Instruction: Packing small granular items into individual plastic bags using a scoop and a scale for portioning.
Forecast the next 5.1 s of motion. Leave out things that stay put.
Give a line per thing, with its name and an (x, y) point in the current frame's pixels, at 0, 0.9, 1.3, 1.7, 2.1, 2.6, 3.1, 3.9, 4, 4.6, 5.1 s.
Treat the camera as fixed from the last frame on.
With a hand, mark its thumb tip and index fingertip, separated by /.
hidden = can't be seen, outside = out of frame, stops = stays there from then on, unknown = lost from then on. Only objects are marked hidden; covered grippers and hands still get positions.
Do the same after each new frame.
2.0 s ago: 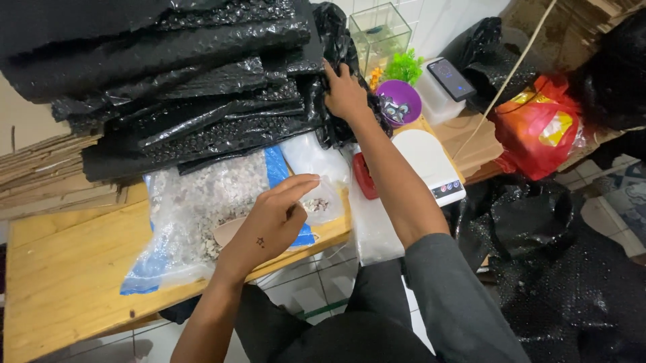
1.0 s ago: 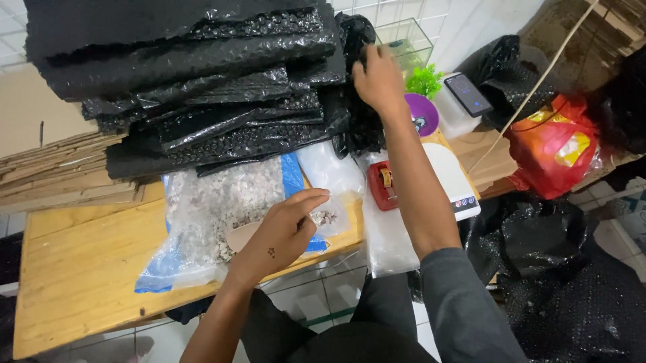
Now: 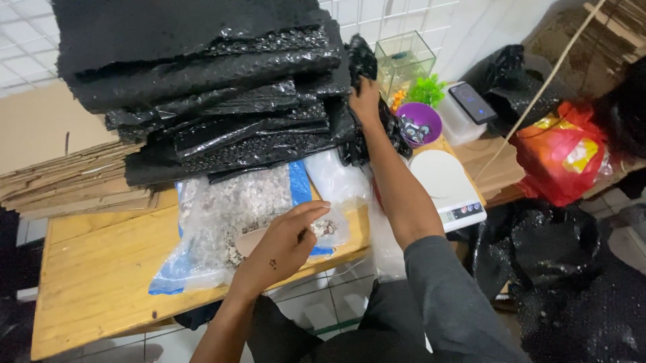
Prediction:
small clear plastic bag of granules: (329, 226) (356, 232) (352, 232) (351, 233) (352, 236) (355, 236) (361, 236) (379, 226) (387, 220) (442, 182) (455, 173)
left hand: (308, 233)/(327, 209) (329, 235)/(358, 215) (326, 235)/(353, 217) (326, 237)/(352, 217) (327, 240)/(353, 220) (332, 238)/(357, 220) (339, 236)/(366, 219) (357, 224)/(381, 206) (364, 215)/(388, 197) (416, 173)/(447, 163) (433, 192)/(423, 175)
right hand: (354, 85)/(361, 74) (357, 107)/(370, 98) (357, 110)/(369, 102) (378, 106)/(392, 108) (363, 117)/(374, 124) (377, 115)/(385, 109) (436, 134)/(447, 120) (453, 123)/(465, 114) (451, 122)/(456, 113) (456, 174)/(443, 150) (479, 157)/(465, 145)

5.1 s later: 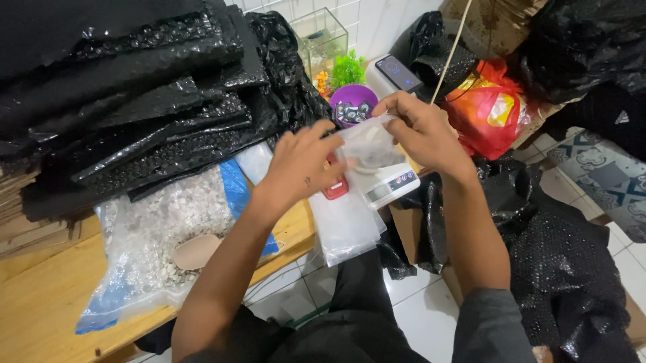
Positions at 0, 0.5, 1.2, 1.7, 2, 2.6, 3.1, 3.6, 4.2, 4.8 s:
small clear plastic bag of granules: (368, 144) (379, 142) (377, 131) (378, 131) (378, 128) (378, 125) (358, 134) stops
pale pink plastic scoop: (196, 252) (196, 252) (196, 252) (196, 252) (196, 252) (196, 252) (196, 252) (210, 248) (203, 250) (193, 257)
left hand: (351, 166)/(343, 150) (363, 140)/(352, 147) (364, 126)/(357, 133) (366, 131)/(361, 133) (374, 131)/(368, 116) (368, 123)/(363, 105) (298, 169)/(295, 145) (191, 255)/(196, 246) (167, 281)/(158, 250) (162, 279)/(155, 244)
right hand: (389, 124)/(374, 114) (410, 125)/(401, 115) (409, 103)/(404, 103) (398, 107)/(398, 106) (395, 97)/(400, 94) (395, 88)/(401, 84) (341, 123)/(340, 119) (236, 240)/(232, 229) (227, 241)/(219, 232) (205, 252)/(211, 245)

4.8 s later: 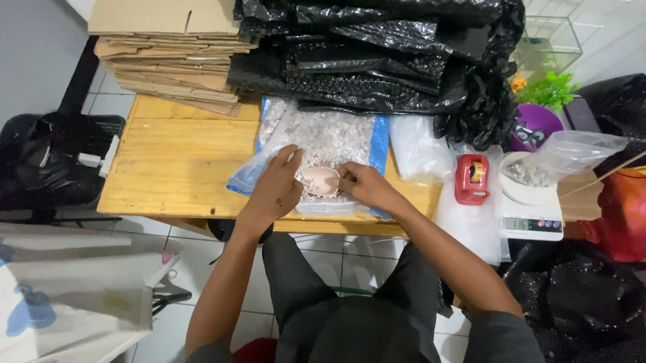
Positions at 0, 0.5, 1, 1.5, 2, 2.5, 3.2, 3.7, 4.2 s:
small clear plastic bag of granules: (560, 158) (560, 158) (560, 158) (560, 158) (577, 158) (553, 157) (560, 167) (555, 171) (562, 165)
pale pink plastic scoop: (320, 180) (312, 180) (355, 175) (499, 149) outside outside (635, 140) (637, 147) (645, 143)
left hand: (293, 184)/(300, 152) (295, 180)/(301, 150) (318, 162)/(315, 134) (403, 150)/(409, 128) (592, 136)/(578, 139) (567, 124)/(561, 131) (579, 152)/(588, 131) (576, 156)/(584, 128) (585, 149)/(592, 128)
right hand: (335, 183)/(337, 180) (328, 184)/(329, 178) (376, 177)/(374, 178) (525, 165)/(518, 150) outside outside outside outside outside

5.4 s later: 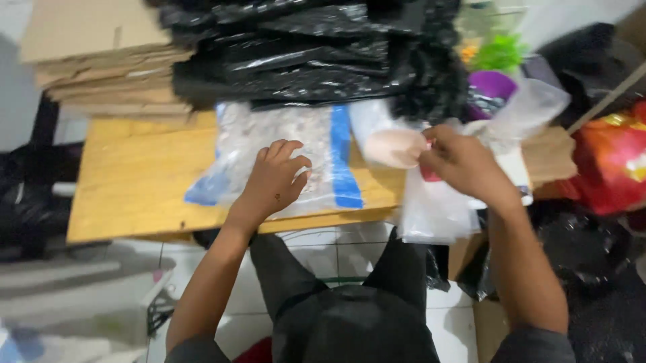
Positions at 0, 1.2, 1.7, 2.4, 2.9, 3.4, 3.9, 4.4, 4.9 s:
small clear plastic bag of granules: (525, 113) (525, 113) (525, 113) (525, 113) (525, 113) (525, 113) (525, 113) (513, 126) (512, 126)
pale pink plastic scoop: (395, 148) (288, 179) (286, 177) (337, 175) (423, 160) (573, 126) (580, 112) (570, 112) (571, 106)
left hand: (305, 174)/(309, 168) (257, 180)/(264, 147) (258, 176)/(262, 145) (305, 163)/(317, 149) (376, 158)/(389, 140) (440, 155)/(452, 137) (490, 139)/(505, 122) (512, 129)/(525, 110) (509, 134)/(515, 121)
right hand: (421, 156)/(422, 142) (305, 183)/(310, 170) (296, 181)/(306, 173) (358, 179)/(358, 173) (447, 166)/(443, 158) (600, 136)/(593, 147) (611, 114)/(614, 122) (599, 109)/(609, 119) (596, 103)/(609, 110)

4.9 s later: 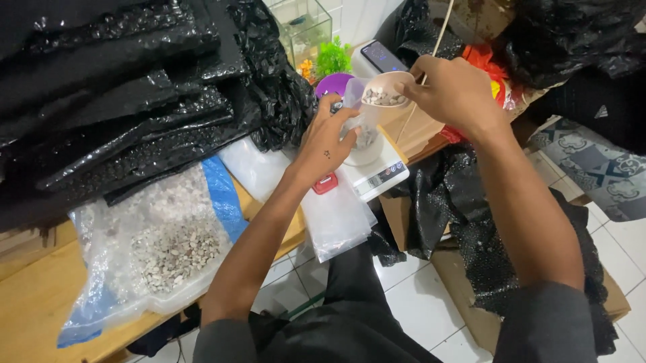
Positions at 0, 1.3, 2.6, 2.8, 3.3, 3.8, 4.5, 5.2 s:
left hand: (355, 130)/(357, 116) (349, 116)/(351, 103) (346, 111)/(349, 97) (347, 112)/(350, 98) (358, 118)/(357, 99) (359, 97)/(364, 88) (378, 85)/(378, 92) (368, 91)/(370, 90)
right hand: (401, 83)/(416, 83) (395, 85)/(419, 87) (396, 83)/(419, 82) (401, 84)/(420, 83) (414, 81)/(430, 90) (409, 82)/(426, 86) (411, 79)/(427, 85) (416, 84)/(430, 91)

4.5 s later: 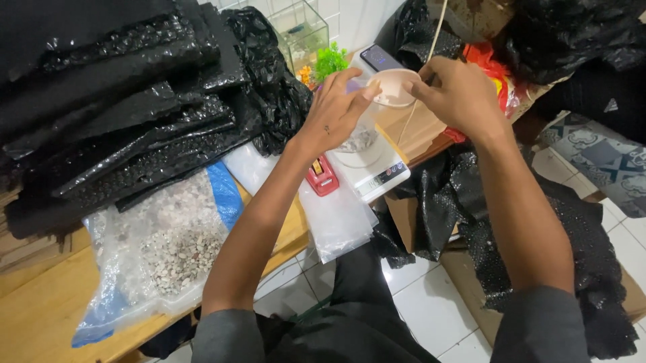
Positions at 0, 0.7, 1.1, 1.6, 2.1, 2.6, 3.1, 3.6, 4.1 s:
small clear plastic bag of granules: (360, 127) (361, 128) (362, 129) (363, 133) (360, 130) (348, 123) stops
pale pink plastic scoop: (394, 88) (394, 90) (392, 90) (392, 87) (395, 88) (370, 102) (260, 204) (173, 239) (160, 251)
left hand: (372, 89)/(375, 96) (362, 96)/(367, 94) (363, 95)/(370, 84) (377, 93)/(384, 90) (371, 83)/(377, 78) (334, 105)/(337, 89) (201, 227)/(203, 221) (162, 285)/(148, 263) (208, 299)/(192, 292)
right hand: (406, 82)/(422, 88) (412, 87)/(425, 93) (406, 86)/(420, 86) (408, 82)/(421, 84) (410, 84)/(422, 91) (389, 97)/(399, 102) (281, 195)/(277, 185) (210, 237)/(195, 231) (217, 250)/(180, 251)

